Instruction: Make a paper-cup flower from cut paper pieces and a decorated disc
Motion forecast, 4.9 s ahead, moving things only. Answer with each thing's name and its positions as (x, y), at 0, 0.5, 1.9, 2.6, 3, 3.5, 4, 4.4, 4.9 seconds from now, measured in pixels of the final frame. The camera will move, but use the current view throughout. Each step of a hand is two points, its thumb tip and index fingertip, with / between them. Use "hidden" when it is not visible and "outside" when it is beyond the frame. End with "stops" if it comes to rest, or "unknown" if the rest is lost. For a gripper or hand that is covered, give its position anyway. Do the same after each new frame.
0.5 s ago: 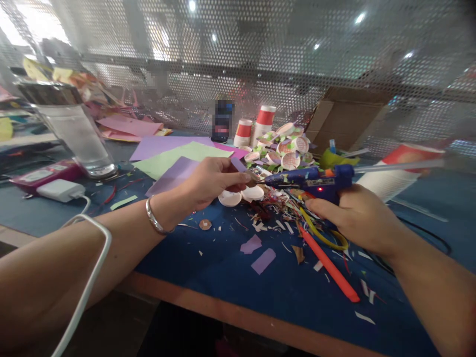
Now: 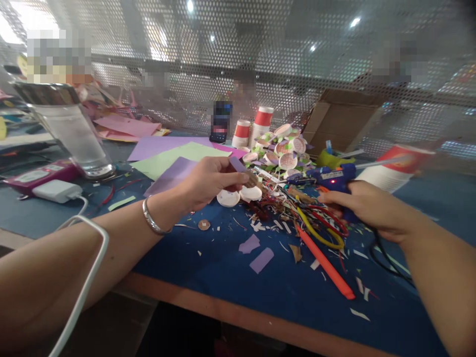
blue hot glue gun: (329, 180) (326, 190) (333, 207) (333, 207) (333, 207) hidden hidden hidden hidden
small cardboard piece with purple tab: (245, 172) (246, 174) (247, 176) (247, 175) (249, 177) (262, 187) (265, 194) (268, 198) (268, 202)
small purple paper strip: (254, 241) (254, 241) (251, 241) (256, 228) (255, 225) (286, 185) stops
left hand: (251, 176)/(249, 178) (252, 180)/(250, 182) (253, 180)/(250, 183) (252, 181)/(250, 183) (254, 182)/(252, 184) (260, 188)/(249, 186) (264, 199)/(256, 193) (271, 206)/(258, 197) (274, 210)/(259, 201)
right hand: (315, 195)/(338, 211) (313, 195)/(343, 212) (255, 241)/(255, 239) (265, 232)/(251, 229) (266, 228)/(259, 232) (274, 194)/(279, 191) (274, 190)/(277, 189) (278, 186)/(282, 187) (276, 191)/(281, 189)

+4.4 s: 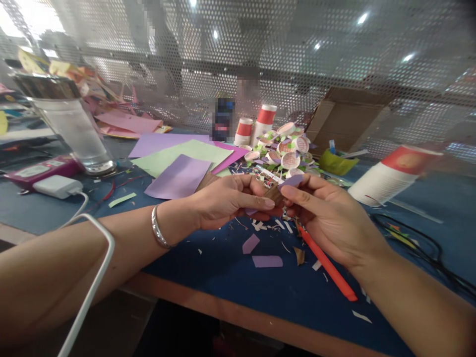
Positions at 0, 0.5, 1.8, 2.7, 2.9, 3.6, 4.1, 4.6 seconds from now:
small cardboard piece with purple tab: (271, 197) (271, 201) (267, 191) (260, 184) (259, 183) (259, 183) (261, 184) (267, 178)
small purple paper strip: (292, 182) (290, 184) (280, 192) (278, 199) (276, 198) (272, 198) (276, 198) (282, 190)
left hand: (274, 206)/(260, 196) (277, 210)/(262, 200) (262, 196)/(265, 191) (265, 191)/(261, 173) (265, 193)/(261, 171) (267, 194)/(261, 170) (233, 166)/(235, 164) (254, 206)/(256, 163)
right hand: (282, 186)/(286, 187) (280, 190)/(284, 188) (289, 181)/(285, 190) (276, 193)/(281, 191) (277, 194)/(281, 192) (269, 198)/(274, 195) (271, 196)/(275, 193) (279, 190)/(283, 186)

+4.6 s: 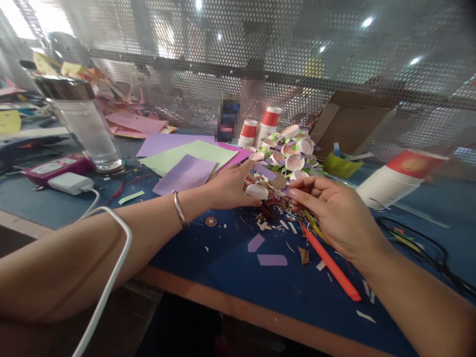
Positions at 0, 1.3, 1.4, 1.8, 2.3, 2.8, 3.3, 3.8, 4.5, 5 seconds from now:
small cardboard piece with purple tab: (273, 178) (283, 170) (283, 170) (282, 170) (272, 176) (264, 183) (262, 180) (243, 162) (225, 147) (227, 156)
small purple paper strip: (288, 190) (296, 186) (296, 186) (297, 187) (284, 193) (278, 197) (277, 196) (262, 179) (245, 163) (248, 166)
white paper cup base: (257, 191) (291, 241) (304, 231) (273, 185) (263, 183) (275, 185) (274, 183) (252, 163) (235, 150) (239, 155)
white paper cup base: (235, 194) (235, 194) (235, 194) (235, 194) (235, 194) (235, 194) (235, 194) (235, 194) (229, 189) (258, 178)
left hand: (260, 205)/(262, 164) (280, 230)/(296, 232) (283, 224)/(286, 227) (269, 187)/(270, 184) (277, 192)/(275, 190) (280, 191)/(280, 201) (277, 185)/(274, 193) (256, 163)/(251, 172) (240, 151)/(238, 157) (243, 156)/(244, 161)
right hand: (286, 190)/(289, 187) (295, 185)/(298, 181) (296, 185)/(299, 180) (296, 184)/(299, 180) (283, 192)/(286, 190) (278, 201)/(289, 193) (276, 201)/(288, 193) (265, 207)/(266, 209) (238, 204)/(242, 204) (273, 177)/(279, 184)

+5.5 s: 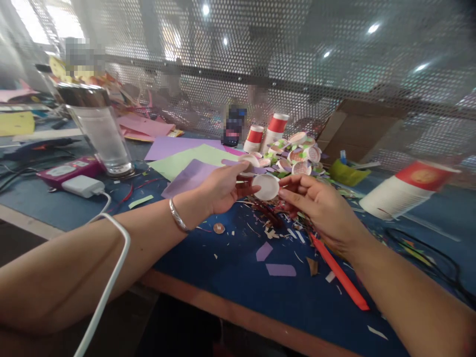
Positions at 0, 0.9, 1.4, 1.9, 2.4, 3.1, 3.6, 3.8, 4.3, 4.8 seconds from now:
small cardboard piece with purple tab: (235, 165) (245, 175) (253, 183) (261, 185) (263, 183) (271, 185) (269, 184) stops
small purple paper strip: (257, 171) (266, 175) (266, 200) (269, 213) hidden hidden hidden hidden hidden hidden
white paper cup base: (250, 162) (253, 170) (261, 186) (260, 194) (266, 198) (269, 196) (268, 191) (266, 191) (271, 201) (270, 203)
white paper cup base: (266, 186) (271, 184) (286, 181) (273, 198) (274, 199) (279, 194) stops
left hand: (248, 163)/(253, 167) (253, 171)/(257, 172) (265, 183)/(266, 182) (278, 198)/(276, 196) (278, 204)/(276, 193) (283, 208)/(277, 189) (284, 199)/(274, 189) (283, 200)/(273, 186) (273, 188)/(265, 186) (273, 192)/(263, 186)
right hand: (275, 191)/(277, 185) (265, 201)/(271, 174) (284, 197)/(285, 167) (283, 214)/(265, 185) (281, 215)/(265, 186) (285, 208)/(273, 182) (283, 209)/(272, 183) stops

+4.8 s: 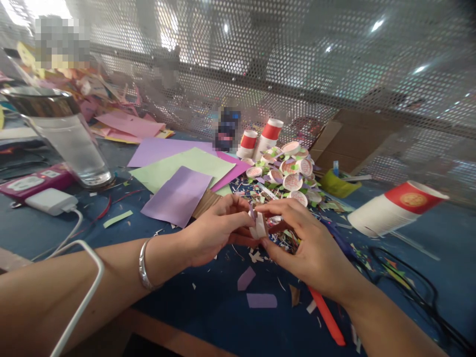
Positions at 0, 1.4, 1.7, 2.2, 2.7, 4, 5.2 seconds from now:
white paper cup base: (254, 230) (248, 230) (251, 227) hidden hidden (243, 222) (246, 224)
white paper cup base: (260, 225) (257, 229) (260, 226) (259, 226) (259, 228) (251, 221) (252, 220)
left hand: (258, 220)/(248, 210) (257, 224)/(248, 212) (258, 222)/(247, 210) (256, 226)/(248, 210) (262, 232)/(250, 212) (251, 215)/(244, 201) (255, 217)/(249, 204)
right hand: (267, 237)/(255, 212) (261, 240)/(248, 216) (264, 238)/(253, 212) (259, 238)/(250, 213) (261, 240)/(248, 215) (253, 232)/(245, 225) (262, 231)/(259, 233)

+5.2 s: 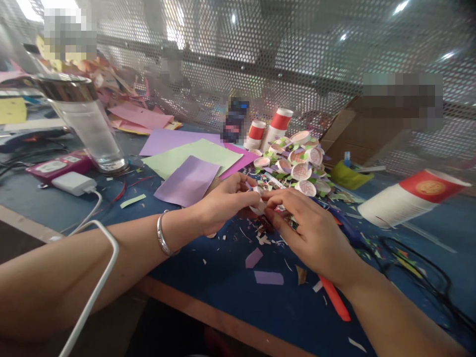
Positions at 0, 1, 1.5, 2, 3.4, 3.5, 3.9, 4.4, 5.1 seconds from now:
small purple paper strip: hidden hidden hidden hidden (273, 186) (275, 186) (271, 195) (266, 199) (265, 192)
white paper cup base: (255, 205) (264, 198) (265, 196) (265, 196) (264, 200) (266, 197) (262, 204) (257, 202) (260, 193)
white paper cup base: (261, 201) (274, 198) (275, 197) (276, 195) (276, 201) (276, 199) (271, 202) (266, 202) (270, 194)
left hand: (264, 199)/(258, 188) (275, 205)/(262, 191) (275, 207)/(261, 190) (274, 214)/(256, 184) (274, 219)/(266, 189) (276, 214)/(269, 189) (269, 196)/(265, 190) (266, 203)/(262, 191) (266, 205)/(267, 186)
right hand: (271, 211)/(268, 214) (281, 207)/(282, 212) (283, 207)/(284, 212) (283, 206)/(282, 214) (277, 209)/(278, 221) (279, 208)/(280, 222) (274, 211)/(277, 223) (269, 215)/(271, 224) (268, 213)/(270, 215)

